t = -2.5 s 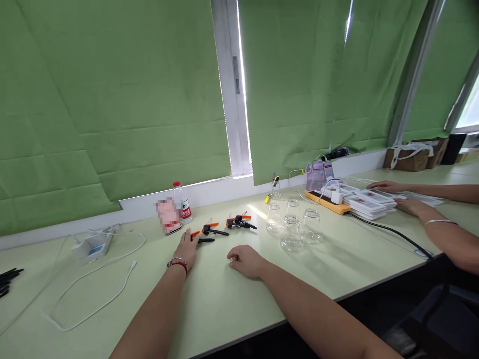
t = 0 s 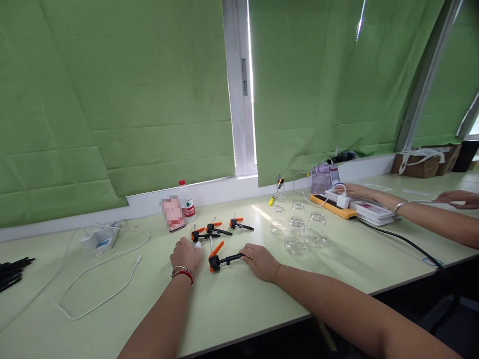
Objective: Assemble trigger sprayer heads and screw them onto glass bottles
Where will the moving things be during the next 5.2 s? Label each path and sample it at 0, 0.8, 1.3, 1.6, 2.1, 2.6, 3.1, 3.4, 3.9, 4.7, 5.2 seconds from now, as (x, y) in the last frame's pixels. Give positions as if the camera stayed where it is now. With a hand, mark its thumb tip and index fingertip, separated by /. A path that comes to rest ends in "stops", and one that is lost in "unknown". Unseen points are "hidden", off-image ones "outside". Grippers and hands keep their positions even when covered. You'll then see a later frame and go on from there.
black and orange trigger sprayer head: (219, 261) (223, 255) (223, 253) (223, 253) (215, 239) (213, 241) (214, 243) (214, 243) (214, 243) (221, 245) (221, 246)
clear glass bottle: (296, 236) (296, 236) (294, 232) (293, 230) (257, 235) (260, 231) (255, 238) (252, 238) (250, 240) (243, 245) (242, 248)
left hand: (197, 243)/(188, 241) (226, 261)/(224, 246) (226, 260)/(223, 246) (226, 261)/(224, 248) (218, 247)/(215, 236) (215, 249)/(213, 235) (217, 249)/(215, 236) (217, 249)/(215, 236) (217, 251)/(215, 236) (224, 254)/(223, 239) (227, 254)/(225, 239)
right hand: (243, 256)/(238, 258) (247, 255)/(245, 256) (282, 222)/(285, 209) (277, 226)/(284, 209) (253, 246)/(260, 225) (270, 242)/(264, 222) (272, 243)/(257, 226) (269, 245)/(255, 225) (264, 247)/(252, 226) (253, 257)/(244, 232) (252, 259)/(243, 234)

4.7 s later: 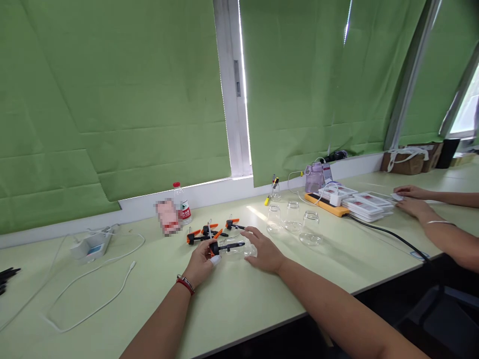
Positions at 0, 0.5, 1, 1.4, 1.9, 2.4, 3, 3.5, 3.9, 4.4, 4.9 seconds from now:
right hand: (249, 258)/(240, 233) (248, 260)/(238, 235) (244, 264)/(238, 232) (248, 265)/(243, 230) (248, 241)/(241, 241) (248, 251)/(242, 233) (248, 250)/(243, 230) (248, 243)/(242, 233) (248, 239)/(241, 242) (248, 254)/(243, 230) (247, 250)/(241, 234)

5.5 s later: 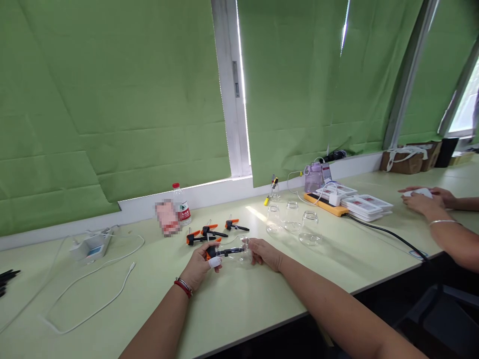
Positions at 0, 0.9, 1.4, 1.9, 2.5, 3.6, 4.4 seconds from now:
right hand: (248, 242)/(241, 244) (246, 253)/(243, 229) (247, 242)/(241, 242) (245, 255)/(241, 233) (246, 255)/(241, 231) (245, 248)/(240, 241) (246, 253)/(241, 235)

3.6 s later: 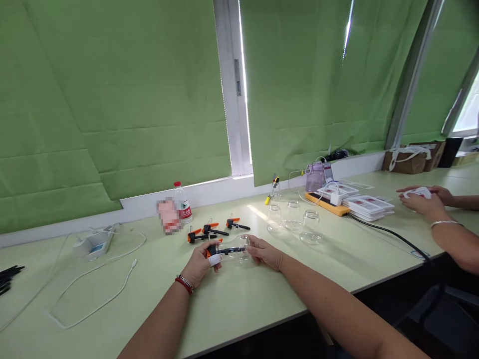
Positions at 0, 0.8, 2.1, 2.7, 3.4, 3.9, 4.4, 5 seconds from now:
right hand: (246, 247)/(241, 240) (247, 251)/(242, 233) (245, 257)/(241, 233) (245, 250)/(241, 241) (246, 253)/(241, 232) (248, 239)/(241, 244) (247, 247)/(241, 235) (247, 248)/(243, 229)

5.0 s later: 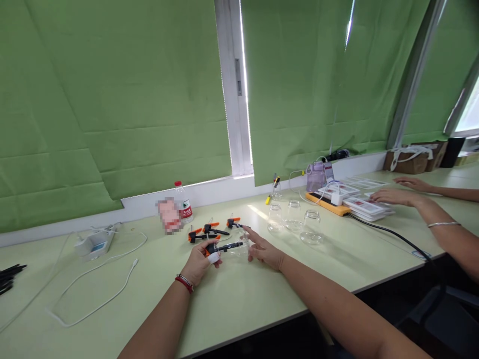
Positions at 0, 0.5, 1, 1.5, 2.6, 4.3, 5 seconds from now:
black and orange trigger sprayer head: (213, 248) (215, 250) (215, 250) (216, 251) (215, 251) (237, 231) (252, 217)
clear glass bottle: (237, 246) (238, 248) (238, 249) (239, 251) (238, 251) (239, 252) (254, 237)
left hand: (222, 254)/(220, 242) (224, 256)/(222, 243) (223, 254)/(222, 244) (225, 257)/(224, 244) (224, 257)/(223, 245) (232, 264)/(231, 250) (228, 260)/(227, 253)
right hand: (247, 248)/(243, 229) (248, 246)/(243, 235) (246, 255)/(241, 231) (246, 244)/(242, 241) (247, 248)/(242, 237) (244, 263)/(241, 235) (251, 239)/(259, 225)

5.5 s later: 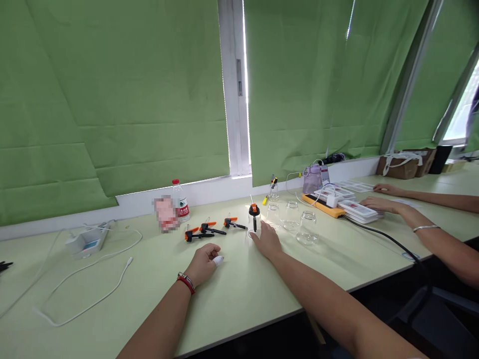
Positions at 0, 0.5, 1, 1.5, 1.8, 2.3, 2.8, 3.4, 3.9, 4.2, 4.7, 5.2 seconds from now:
clear glass bottle: (255, 229) (257, 220) stops
black and orange trigger sprayer head: (229, 223) (229, 223) (229, 223) (229, 223) (231, 223) (233, 234) (230, 242) (222, 257) (221, 257) (220, 258) (217, 254) (207, 243)
clear glass bottle: (308, 228) (308, 228) (308, 228) (308, 228) (308, 228) (308, 228) (308, 228) (308, 228) (308, 228) (307, 229) (295, 234) (256, 230)
left hand: (224, 257)/(222, 253) (223, 258)/(222, 254) (222, 258)/(222, 255) (222, 258)/(222, 255) (222, 258)/(222, 255) (221, 258)/(221, 255) (224, 257)/(218, 239) (227, 266)/(229, 251) (227, 269)/(227, 254) (227, 269)/(226, 254) (225, 262)/(223, 247) (216, 247)/(210, 236)
right hand: (253, 232)/(261, 221) (255, 223)/(265, 214) (256, 220)/(265, 210) (242, 231)/(237, 220) (243, 231)/(241, 232) (250, 233)/(245, 233) (250, 240)/(245, 240) (251, 265)/(244, 258) (304, 241)/(320, 224) (300, 238)/(320, 225) (293, 247)/(299, 227) (255, 243)/(261, 226)

